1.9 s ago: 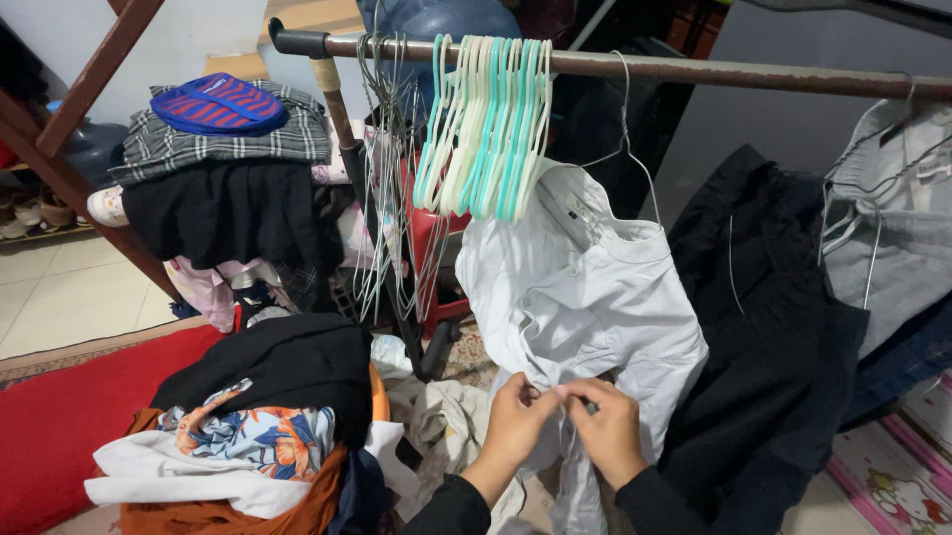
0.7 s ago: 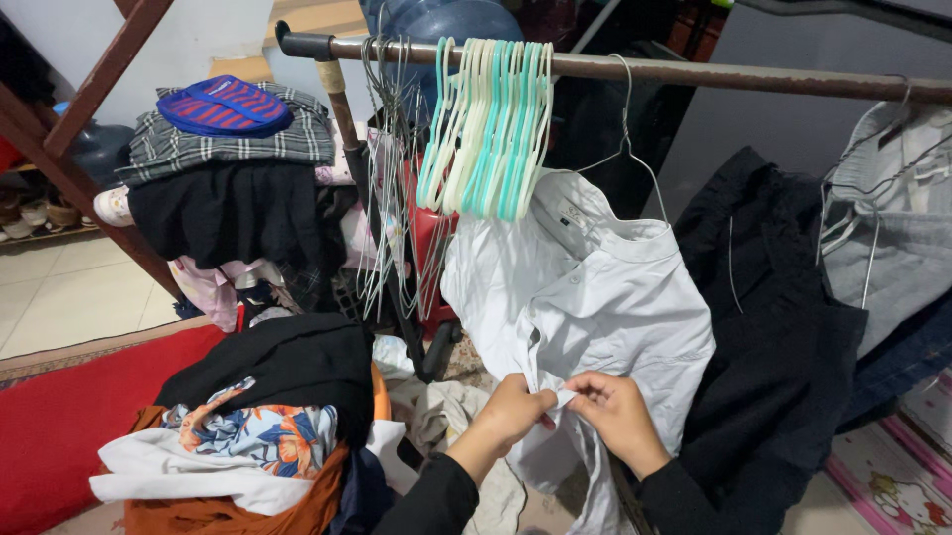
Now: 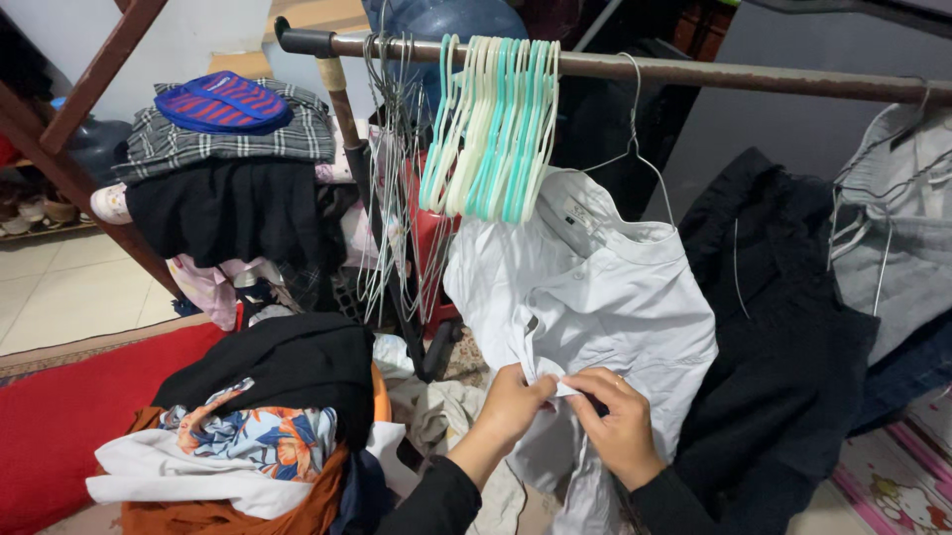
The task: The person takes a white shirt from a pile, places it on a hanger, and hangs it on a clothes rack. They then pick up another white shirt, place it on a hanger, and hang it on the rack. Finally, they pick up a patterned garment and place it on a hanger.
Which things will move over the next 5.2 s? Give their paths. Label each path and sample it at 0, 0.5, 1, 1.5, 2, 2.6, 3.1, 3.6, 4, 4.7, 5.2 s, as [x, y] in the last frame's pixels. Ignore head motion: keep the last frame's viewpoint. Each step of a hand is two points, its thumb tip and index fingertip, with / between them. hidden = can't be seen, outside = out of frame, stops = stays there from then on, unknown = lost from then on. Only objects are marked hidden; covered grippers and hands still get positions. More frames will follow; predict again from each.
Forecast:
left hand: [551, 376]/[561, 381] [564, 388]/[563, 381] [562, 385]/[552, 394] [558, 384]/[546, 397] [559, 383]/[542, 401] [553, 383]/[546, 400] [575, 407]/[561, 383] [551, 384]/[557, 385] [551, 369]/[547, 368] [549, 397]/[542, 398] [549, 403]/[532, 405]
right hand: [573, 397]/[572, 379] [579, 391]/[571, 383] [578, 388]/[571, 387] [582, 377]/[573, 379] [575, 382]/[570, 386] [572, 392]/[569, 380] [588, 363]/[583, 357] [569, 382]/[571, 363] [560, 408]/[566, 392] [561, 403]/[561, 403] [569, 404]/[570, 401]

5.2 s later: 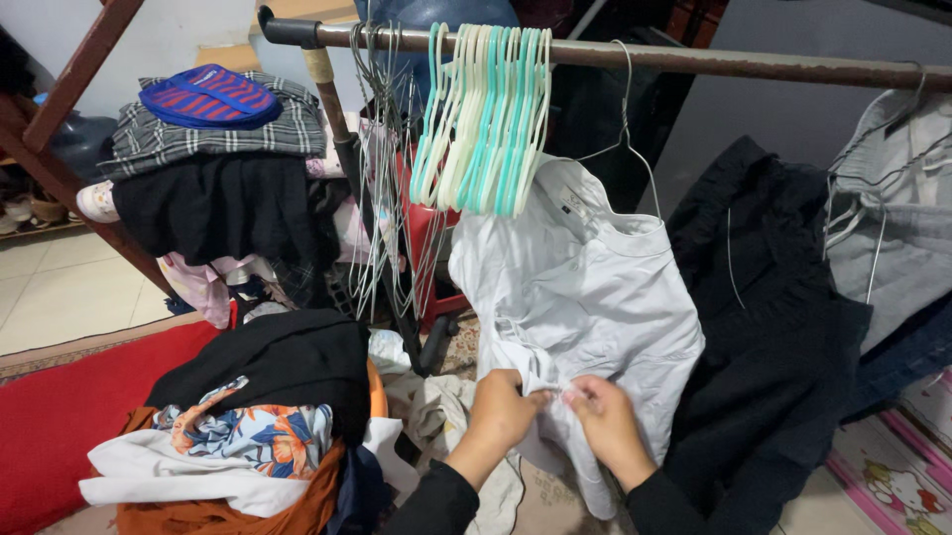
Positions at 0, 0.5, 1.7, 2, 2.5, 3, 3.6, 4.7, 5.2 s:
left hand: [547, 394]/[529, 396] [554, 394]/[528, 409] [555, 387]/[538, 397] [560, 393]/[556, 391] [560, 394]/[569, 374] [563, 402]/[565, 391] [561, 392]/[573, 373] [566, 409]/[540, 372] [551, 390]/[553, 384]
right hand: [567, 395]/[567, 392] [568, 385]/[568, 386] [564, 394]/[565, 387] [569, 391]/[563, 387] [588, 391]/[583, 383] [584, 395]/[576, 380] [586, 381]/[585, 373] [577, 385]/[558, 386] [576, 384]/[562, 380]

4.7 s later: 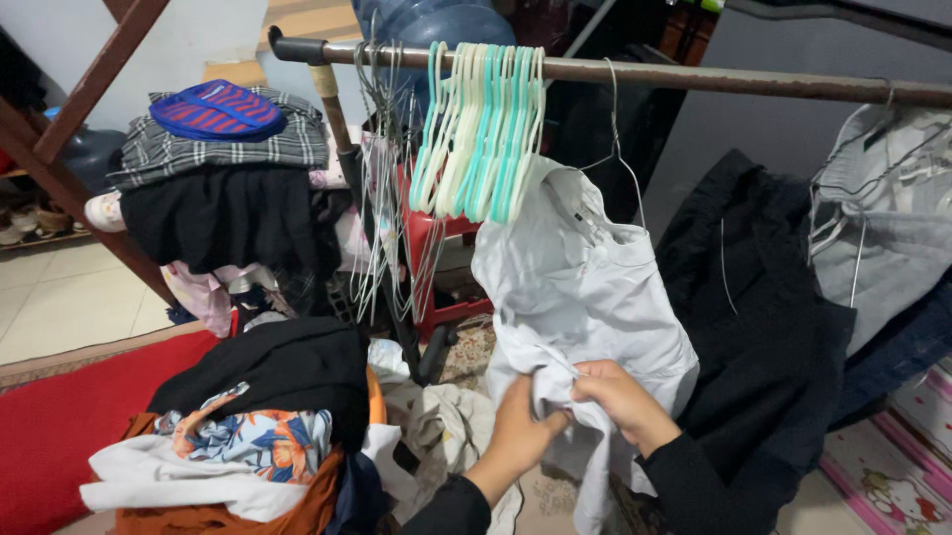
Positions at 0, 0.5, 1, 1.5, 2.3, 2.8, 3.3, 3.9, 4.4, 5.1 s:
left hand: [563, 414]/[537, 379] [547, 396]/[549, 390] [531, 396]/[511, 397] [541, 390]/[525, 399] [559, 399]/[542, 405] [558, 397]/[556, 396] [556, 397]/[557, 398] [552, 392]/[551, 397] [551, 397]/[542, 405] [555, 377]/[558, 396]
right hand: [573, 390]/[555, 392] [572, 389]/[559, 385] [590, 364]/[604, 365] [582, 375]/[587, 378] [570, 402]/[569, 396] [569, 396]/[562, 388] [567, 397]/[559, 393] [562, 401]/[559, 384] [563, 398]/[559, 390] [580, 395]/[580, 383]

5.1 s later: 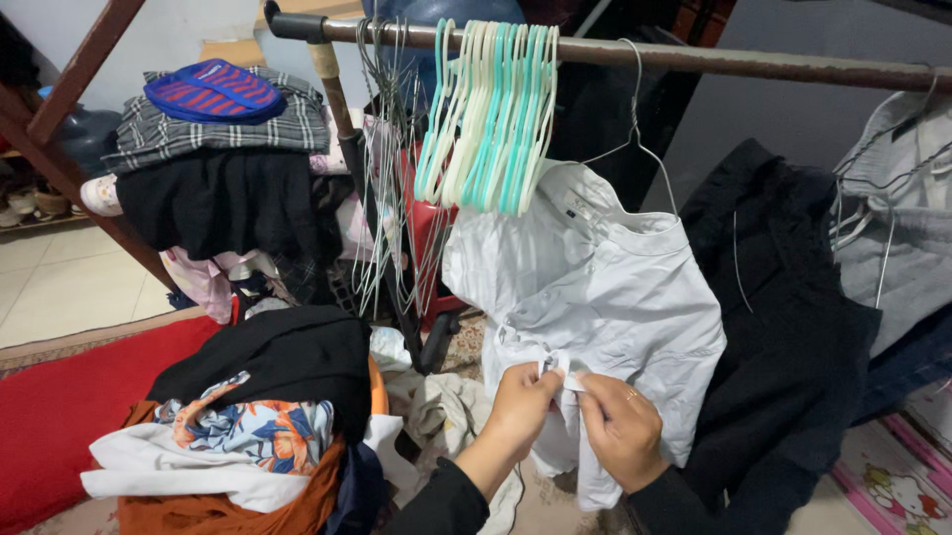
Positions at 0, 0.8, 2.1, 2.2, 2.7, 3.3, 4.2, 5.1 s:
white button-up collared shirt: [586, 308] [585, 304] [587, 301] [588, 301] [591, 305] [590, 305] [563, 297] [587, 269]
metal wire hanger: [635, 135] [635, 135] [635, 135] [635, 135] [635, 135] [635, 135] [635, 135] [618, 118]
left hand: [562, 372]/[564, 391] [559, 384]/[548, 396] [549, 384]/[549, 392] [550, 388]/[551, 393] [553, 379]/[557, 394] [556, 381]/[565, 388] [531, 424]/[519, 420] [620, 316]/[605, 327]
right hand: [588, 391]/[588, 379] [570, 387]/[568, 380] [563, 398]/[566, 384] [565, 399]/[567, 380] [570, 395]/[574, 384] [579, 401]/[575, 392] [627, 322]/[657, 303] [630, 135]/[624, 114]

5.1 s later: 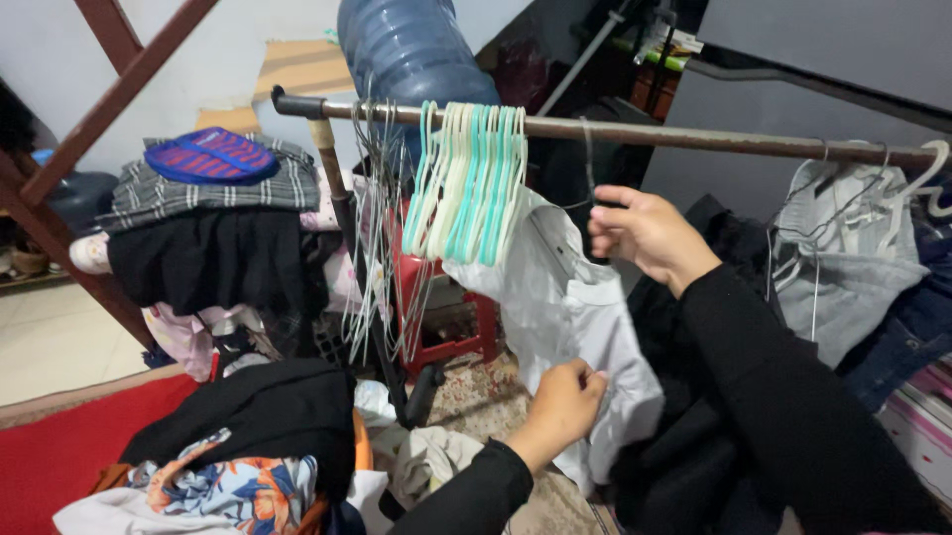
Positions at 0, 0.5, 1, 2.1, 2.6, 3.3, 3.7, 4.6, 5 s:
white button-up collared shirt: [571, 327] [709, 393] [716, 427] [462, 450] [571, 482] [651, 385] [616, 388] [557, 381] [557, 381]
metal wire hanger: [592, 196] [820, 235] [890, 288] [715, 299] [841, 372] [757, 223] hidden hidden hidden
blue and orange floral garment: [235, 492] [235, 492] [235, 492] [235, 492] [235, 492] [235, 492] [235, 492] [201, 496] [167, 474]
left hand: [604, 372]/[590, 383] [573, 363]/[496, 327] [518, 412]/[509, 386] [264, 335]/[270, 348] [403, 410]/[399, 408] [415, 476]/[409, 466] [395, 505]/[388, 500] outside/[254, 508] outside
right hand: [604, 208]/[598, 190] [821, 214]/[797, 239] [912, 256]/[863, 278] [713, 287]/[681, 308] [815, 356]/[811, 381] [761, 198]/[743, 189] [635, 281]/[644, 268] [279, 497]/[323, 479] [258, 451]/[266, 466]

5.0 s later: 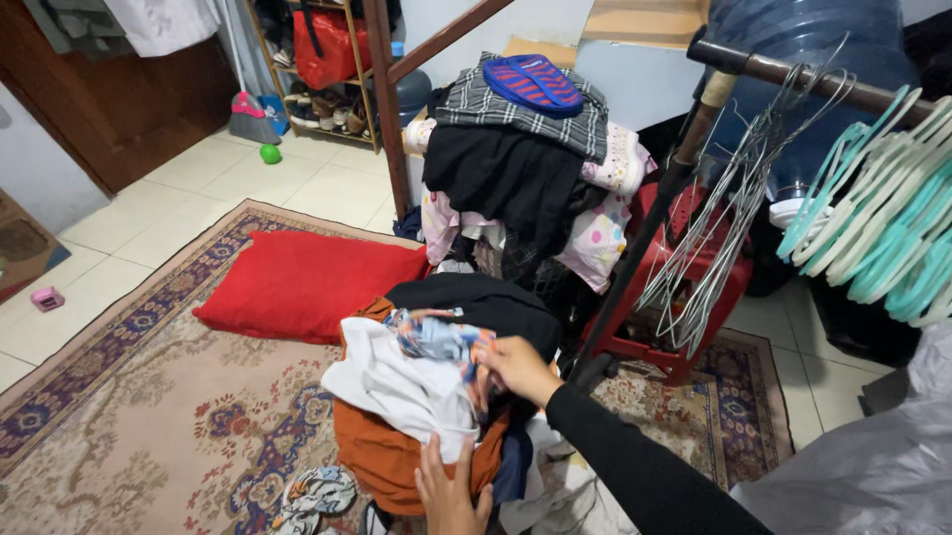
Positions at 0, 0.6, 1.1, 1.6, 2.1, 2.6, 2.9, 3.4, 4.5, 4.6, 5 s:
blue and orange floral garment: [446, 345] [478, 349] [478, 349] [478, 349] [478, 349] [478, 349] [541, 381] [526, 387] stops
plain white shirt: [399, 386] [399, 386] [400, 391] [420, 383] [471, 447] [460, 494] [498, 484] [472, 467] [393, 426] [397, 405] [390, 286]
left hand: [489, 488]/[465, 437] [484, 506]/[489, 454] [488, 501]/[483, 461] [484, 504]/[483, 469] [469, 447]/[480, 451] [433, 399]/[441, 413] [477, 422]/[475, 433] [395, 407]/[438, 403] [396, 365]/[420, 364] [395, 358]/[419, 357] [383, 297]/[402, 294]
right hand: [480, 356]/[481, 372] [480, 398]/[481, 384] [440, 380]/[447, 393] [454, 381]/[449, 380] [549, 528]/[541, 523] outside [525, 418]/[519, 402] [436, 401]/[441, 397] [464, 503]/[476, 483] [460, 429]/[457, 431] [480, 348]/[450, 352]

